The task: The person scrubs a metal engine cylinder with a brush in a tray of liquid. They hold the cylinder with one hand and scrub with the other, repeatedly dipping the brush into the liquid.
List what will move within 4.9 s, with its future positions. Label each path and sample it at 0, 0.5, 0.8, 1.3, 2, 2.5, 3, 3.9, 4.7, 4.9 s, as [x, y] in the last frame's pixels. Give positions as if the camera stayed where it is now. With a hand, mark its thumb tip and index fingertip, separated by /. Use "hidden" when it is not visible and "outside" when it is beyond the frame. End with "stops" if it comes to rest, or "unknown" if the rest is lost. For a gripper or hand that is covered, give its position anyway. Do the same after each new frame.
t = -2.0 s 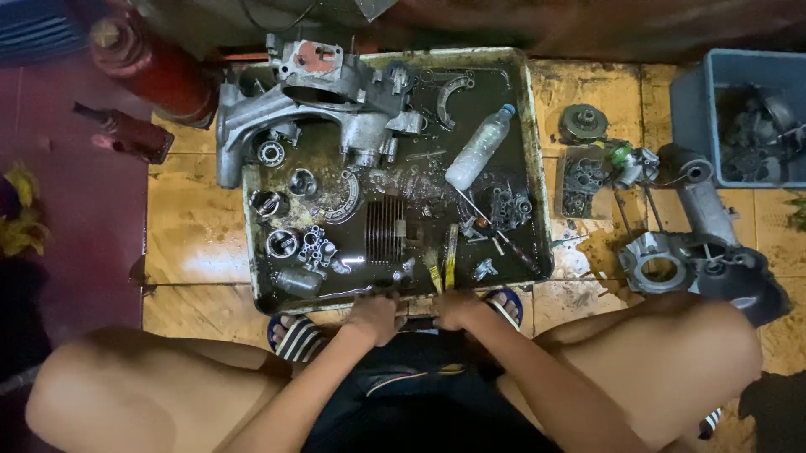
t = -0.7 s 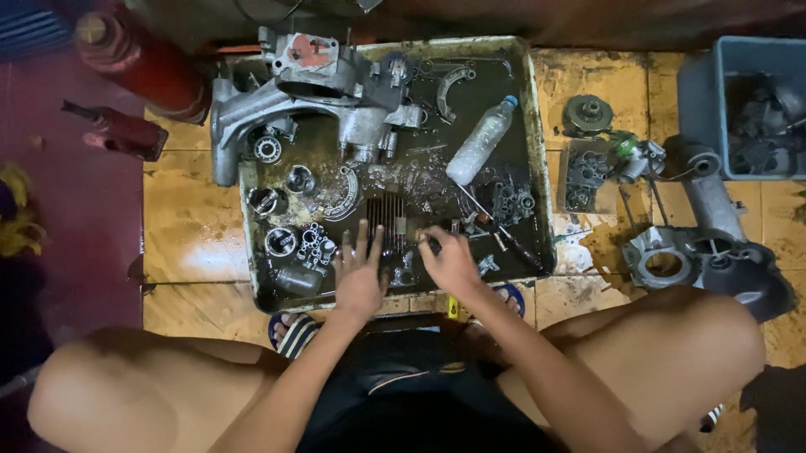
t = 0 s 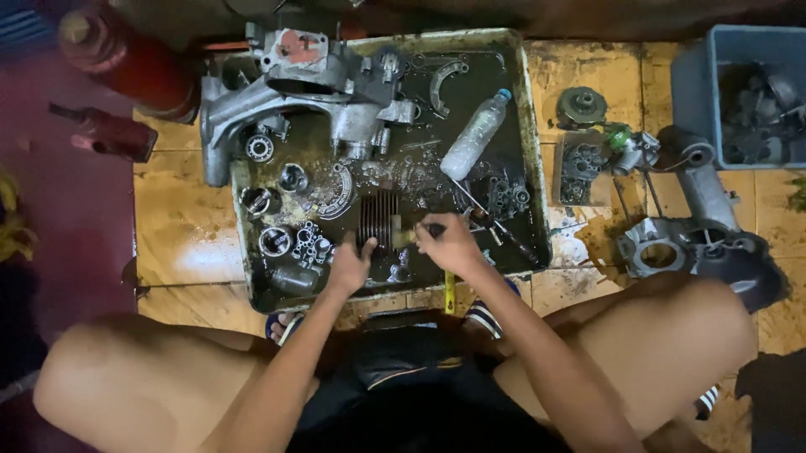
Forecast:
paintbrush with yellow and black handle: [418, 234] [414, 229] [415, 231] [420, 222] [415, 240] [417, 234] [424, 232] [433, 227] stops
left hand: [384, 243]/[366, 242] [380, 246]/[365, 248] [379, 245]/[368, 251] [381, 240]/[371, 264] [385, 247]/[372, 268] [383, 248]/[372, 263] [384, 249]/[369, 268] [380, 247]/[364, 259] [377, 250]/[361, 249] [378, 252]/[363, 262]
right hand: [419, 240]/[415, 237] [412, 236]/[410, 232] [415, 240]/[411, 240] [415, 220]/[410, 226] [418, 245]/[415, 247] [413, 245]/[407, 247] [419, 232]/[418, 228] [426, 231]/[424, 229] [431, 247]/[430, 241] [436, 236]/[433, 233]

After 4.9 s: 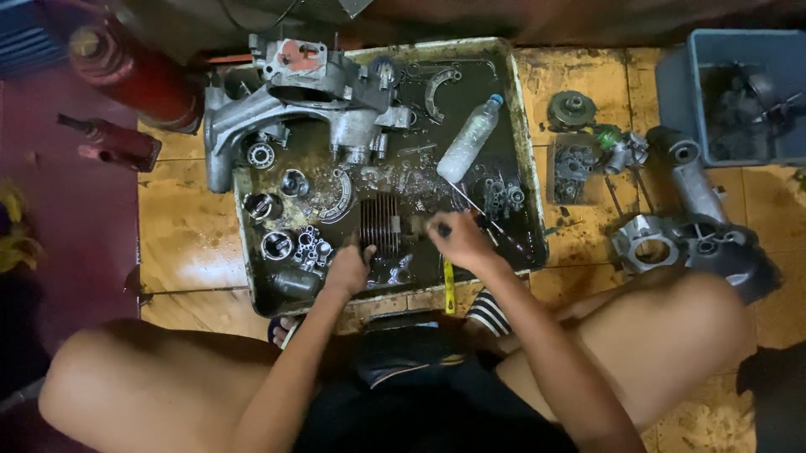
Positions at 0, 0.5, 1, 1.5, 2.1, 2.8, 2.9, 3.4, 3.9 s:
paintbrush with yellow and black handle: [431, 226] [427, 229] [435, 218] [435, 221] [415, 223] [403, 207] [404, 214] [396, 211] [399, 217]
left hand: [377, 254]/[363, 265] [377, 247]/[354, 231] [374, 253]/[355, 220] [377, 251]/[358, 230] [380, 257]/[355, 236] [379, 254]/[353, 237] [378, 254]/[352, 236] [373, 240]/[356, 237] [371, 240]/[359, 240]
right hand: [433, 234]/[430, 232] [423, 234]/[418, 232] [433, 222]/[431, 217] [431, 224]/[424, 223] [411, 222]/[411, 218] [398, 205]/[395, 205] [396, 210]/[400, 211] [387, 218]/[386, 218] [390, 222]/[389, 226]

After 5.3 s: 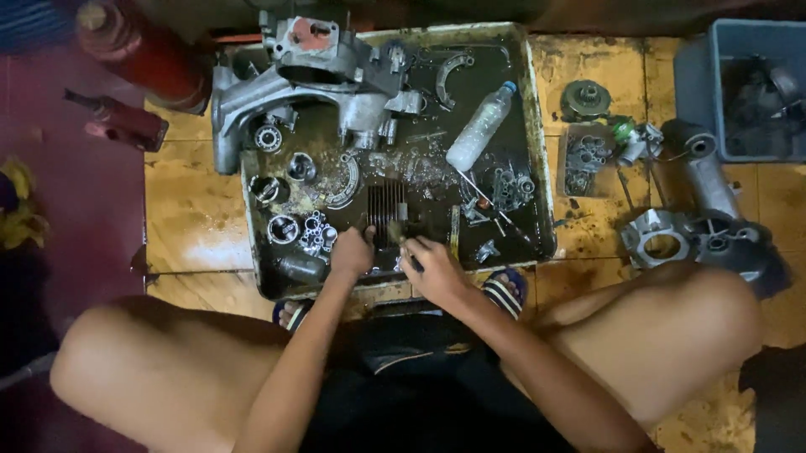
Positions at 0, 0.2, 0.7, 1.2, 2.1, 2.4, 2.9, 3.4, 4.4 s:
paintbrush with yellow and black handle: [405, 247] [411, 253] [413, 248] [417, 213] [432, 204] [434, 215] [445, 230] [447, 222] [453, 214]
right hand: [399, 257]/[402, 257] [401, 266]/[404, 262] [412, 259]/[408, 260] [417, 220]/[412, 218] [418, 204]/[423, 198] [435, 216]/[432, 212] [444, 234]/[442, 229] [448, 223]/[444, 218] [455, 214]/[448, 211]

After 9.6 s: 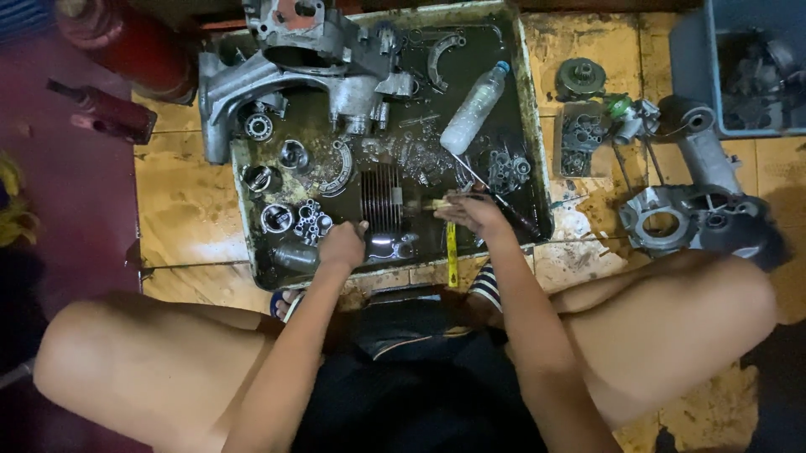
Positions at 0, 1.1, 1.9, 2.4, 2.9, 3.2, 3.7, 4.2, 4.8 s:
paintbrush with yellow and black handle: [443, 204] [454, 205] [453, 199] [449, 200] [443, 167] [444, 195] [438, 215] [439, 207] [414, 210]
left hand: [364, 234]/[356, 251] [357, 249]/[353, 254] [367, 246]/[355, 257] [362, 253]/[356, 257] [369, 242]/[337, 212] [381, 236]/[360, 181] [381, 232]/[369, 192] [376, 223]/[372, 193] [372, 223]/[374, 191]
right hand: [447, 200]/[453, 196] [456, 201]/[453, 199] [454, 193]/[452, 193] [453, 196]/[447, 194] [448, 169]/[441, 165] [442, 197]/[437, 195] [433, 222]/[432, 217] [431, 210]/[431, 211] [418, 220]/[411, 217]

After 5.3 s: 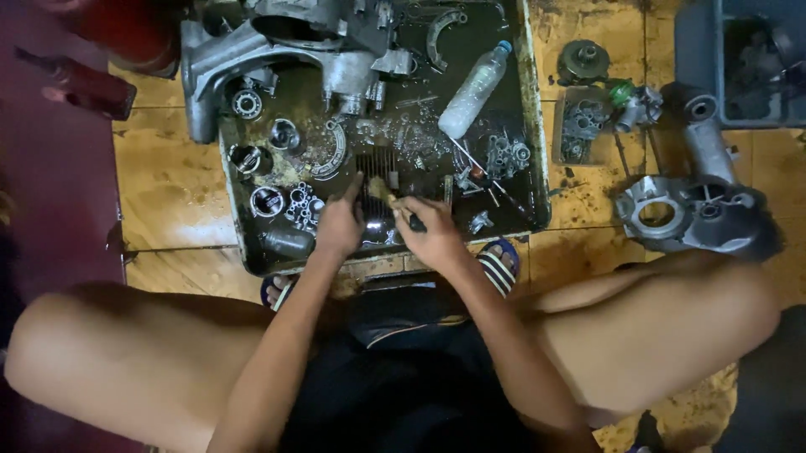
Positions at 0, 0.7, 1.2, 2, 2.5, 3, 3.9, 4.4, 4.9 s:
dark finned engine cylinder: [378, 180] [376, 177] [378, 179] [377, 179] [377, 178] [375, 178] [375, 178] [373, 182] [378, 200]
paintbrush with yellow and black handle: [395, 205] [382, 206] [373, 210] [375, 223] [382, 218] [393, 211] [398, 222] [393, 231] [404, 234]
left hand: [359, 210]/[363, 177] [356, 220]/[350, 225] [353, 217]/[347, 222] [352, 214]/[340, 219] [354, 215]/[343, 222] [358, 215]/[347, 224] [371, 197]/[357, 215] [355, 178]/[357, 192] [356, 197]/[349, 178]
right hand: [392, 218]/[388, 213] [382, 225]/[380, 218] [371, 229]/[369, 221] [372, 246]/[372, 234] [380, 240]/[379, 232] [391, 229]/[388, 219] [390, 245]/[391, 232] [392, 251]/[388, 232] [398, 247]/[395, 239]

